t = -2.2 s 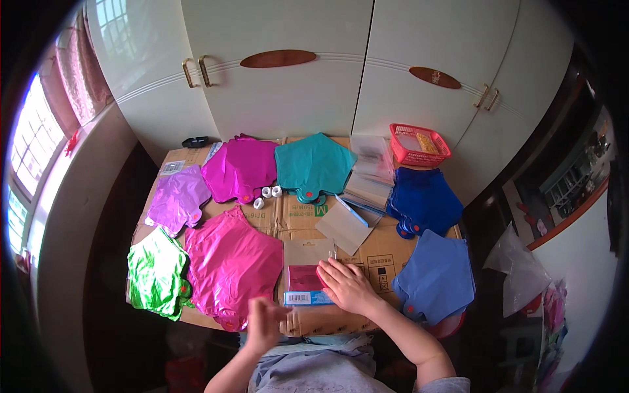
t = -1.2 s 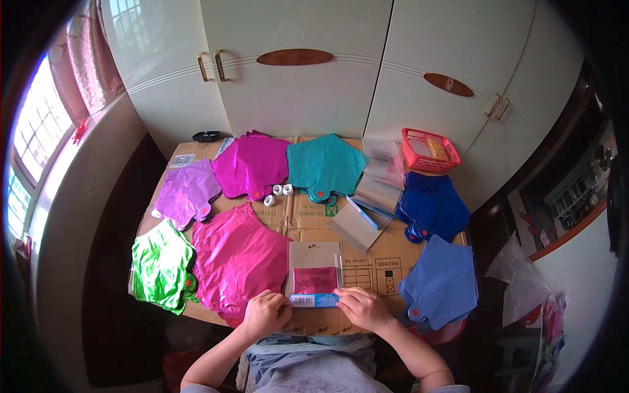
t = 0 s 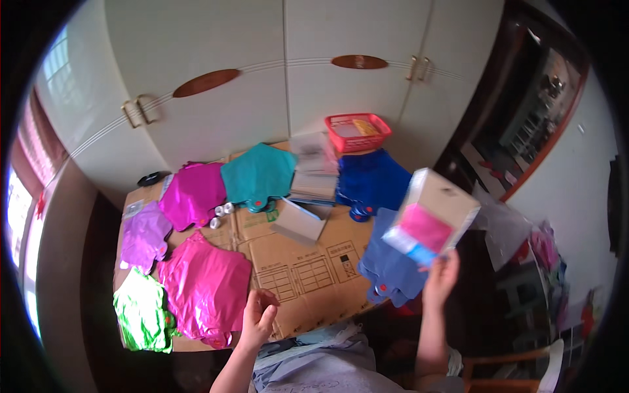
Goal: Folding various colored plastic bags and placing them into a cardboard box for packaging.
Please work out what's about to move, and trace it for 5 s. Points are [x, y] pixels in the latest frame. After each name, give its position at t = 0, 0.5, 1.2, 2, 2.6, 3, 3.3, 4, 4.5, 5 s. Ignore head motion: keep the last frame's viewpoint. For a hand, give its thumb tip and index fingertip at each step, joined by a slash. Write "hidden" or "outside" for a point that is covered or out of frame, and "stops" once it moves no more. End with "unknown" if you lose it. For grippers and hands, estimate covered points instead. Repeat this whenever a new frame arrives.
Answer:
pink star foil balloon: [204, 287] [204, 287] [204, 287] [193, 284] [186, 280] [200, 280] [204, 280] [250, 219] [285, 276] [290, 275]
grey cardboard folding card: [299, 224] [299, 224] [299, 224] [299, 224] [299, 224] [299, 224] [299, 224] [299, 224] [299, 224] [298, 210]
left hand: [274, 303]/[273, 295] [260, 302]/[270, 305] [218, 364]/[219, 359] [220, 381]/[226, 381] [196, 338]/[186, 330] [207, 329]/[186, 309] [195, 322]/[181, 308] [195, 321]/[187, 312] [264, 309]/[267, 290] [281, 306]/[281, 287]
right hand: [436, 257]/[444, 245] [432, 286]/[433, 283] [337, 294]/[336, 284] [207, 328]/[207, 324] [208, 331]/[216, 324] [212, 327]/[213, 321] [207, 300]/[207, 301] [269, 270]/[272, 268] [279, 320]/[281, 308] [312, 225]/[313, 222]

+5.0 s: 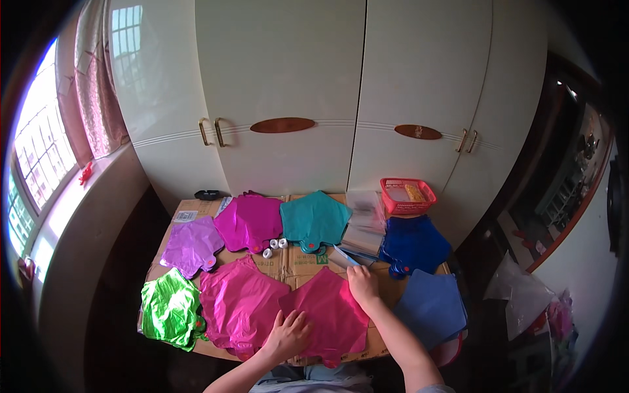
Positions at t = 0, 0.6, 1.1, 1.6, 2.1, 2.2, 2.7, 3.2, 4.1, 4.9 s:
bunch of star foil balloons with light blue top: [432, 307] [431, 309] [432, 306] [433, 305] [518, 255] [524, 227] [422, 240] [418, 239] [481, 207] [312, 212]
left hand: [307, 338]/[311, 322] [326, 331]/[329, 311] [380, 329]/[389, 311] [387, 324]/[398, 314] [391, 321]/[398, 317] [391, 322]/[397, 317] [390, 325]/[395, 318] [381, 295]/[388, 280] [388, 267]/[393, 254] [280, 253]/[280, 240]
right hand: [350, 273]/[351, 272] [398, 328]/[407, 318] [400, 315]/[406, 317] [418, 314]/[418, 316] [536, 245]/[536, 245] [522, 226]/[526, 224] [399, 257]/[401, 258] [394, 254]/[399, 255] [486, 194]/[492, 188] [300, 241]/[305, 241]

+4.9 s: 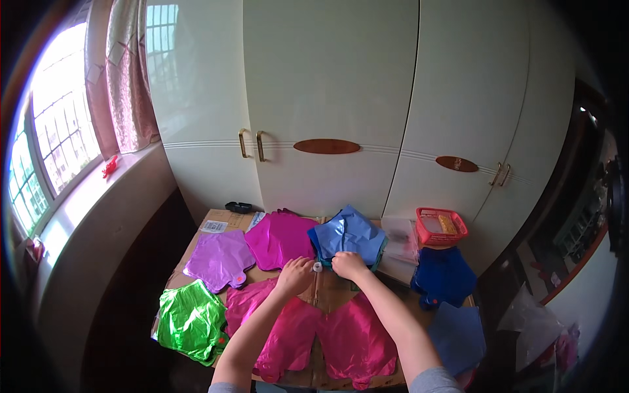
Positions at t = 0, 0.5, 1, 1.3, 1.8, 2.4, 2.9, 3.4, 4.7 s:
bunch of star foil balloons with light blue top: [348, 236] [348, 235] [347, 234] [348, 234] [355, 231] [366, 174] [286, 236] [282, 234] [278, 232]
left hand: [313, 275]/[313, 262] [324, 280]/[324, 265] [327, 268]/[329, 258] [330, 268]/[332, 258] [332, 272]/[332, 264] [333, 270]/[333, 253] [260, 273]/[259, 265] [268, 268]/[268, 259] [271, 269]/[278, 261]
right hand: [334, 264]/[337, 265] [336, 258]/[340, 257] [336, 256]/[341, 255] [337, 255]/[341, 255] [353, 243]/[353, 243] [346, 192]/[350, 192] [275, 268]/[279, 267] [278, 258]/[279, 255] [300, 227]/[302, 229]

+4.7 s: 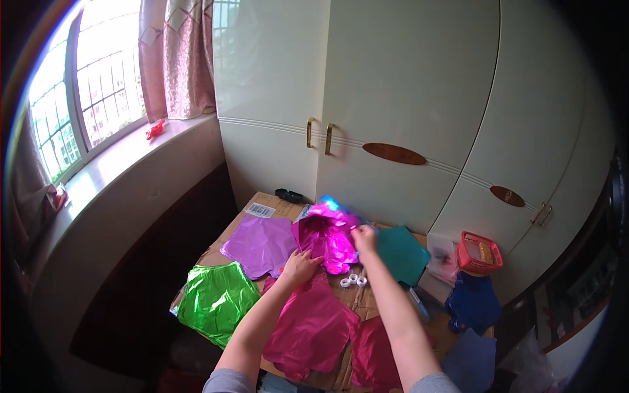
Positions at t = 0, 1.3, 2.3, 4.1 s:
bunch of star foil balloons with light blue top: [329, 228] [273, 239] [268, 238] [266, 238]
left hand: [315, 264]/[323, 258] [212, 214]/[243, 181] unknown
right hand: [352, 228]/[353, 230] [272, 268]/[272, 266] [268, 267]/[268, 267] [263, 269]/[263, 267]

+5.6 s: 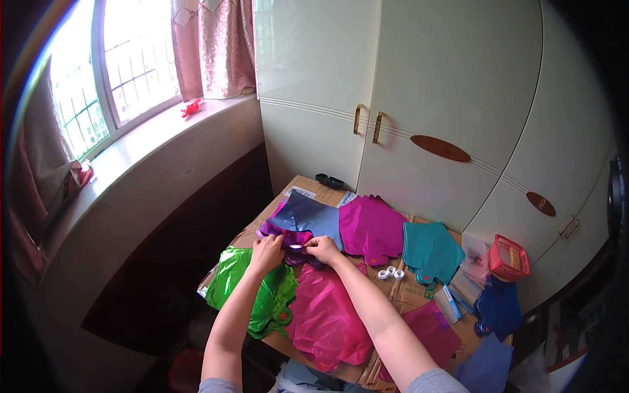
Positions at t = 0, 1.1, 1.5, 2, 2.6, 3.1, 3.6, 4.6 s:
bunch of star foil balloons with light blue top: [305, 222] [350, 181] [344, 176] [267, 271] [255, 277] [252, 277] [270, 228] [409, 349]
left hand: [281, 248]/[282, 237] [293, 256]/[290, 245] [285, 258]/[281, 245] [228, 283]/[231, 276] [225, 305]/[223, 295] [247, 327]/[247, 320] [251, 320]/[244, 305] [385, 367]/[389, 351]
right hand: [303, 249]/[304, 246] [372, 187]/[373, 185] [321, 215]/[318, 215] [269, 312]/[274, 311] [269, 319]/[269, 317] [262, 312]/[263, 306] [305, 245]/[306, 247] outside

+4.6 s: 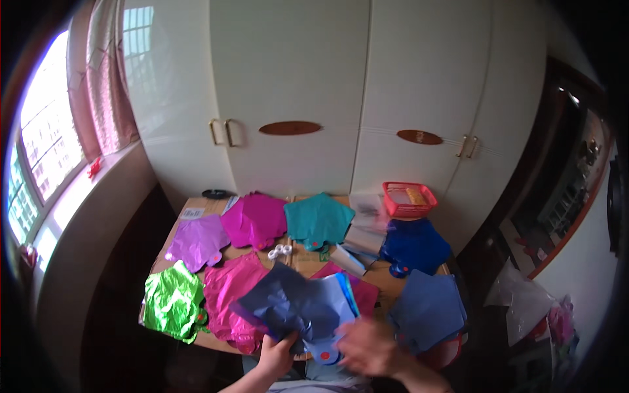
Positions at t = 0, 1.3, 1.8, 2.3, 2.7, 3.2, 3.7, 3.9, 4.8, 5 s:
bunch of star foil balloons with light blue top: [300, 307] [326, 311] [328, 311] [325, 312] [327, 311] [330, 309] [327, 309] [322, 306] stops
left hand: [296, 332]/[292, 316] [301, 332]/[301, 322] [307, 336]/[304, 322] [301, 339]/[293, 320] [304, 341]/[286, 311] [301, 325]/[279, 298] [298, 299]/[282, 277] [294, 338]/[292, 323] unknown
right hand: [341, 362]/[339, 342] [541, 228]/[564, 186] [357, 276]/[358, 273] [350, 290]/[352, 284] [319, 303]/[321, 278] [358, 313]/[373, 295] [356, 301]/[366, 287] [355, 298]/[357, 283] [478, 320]/[521, 258] [484, 318]/[526, 255]

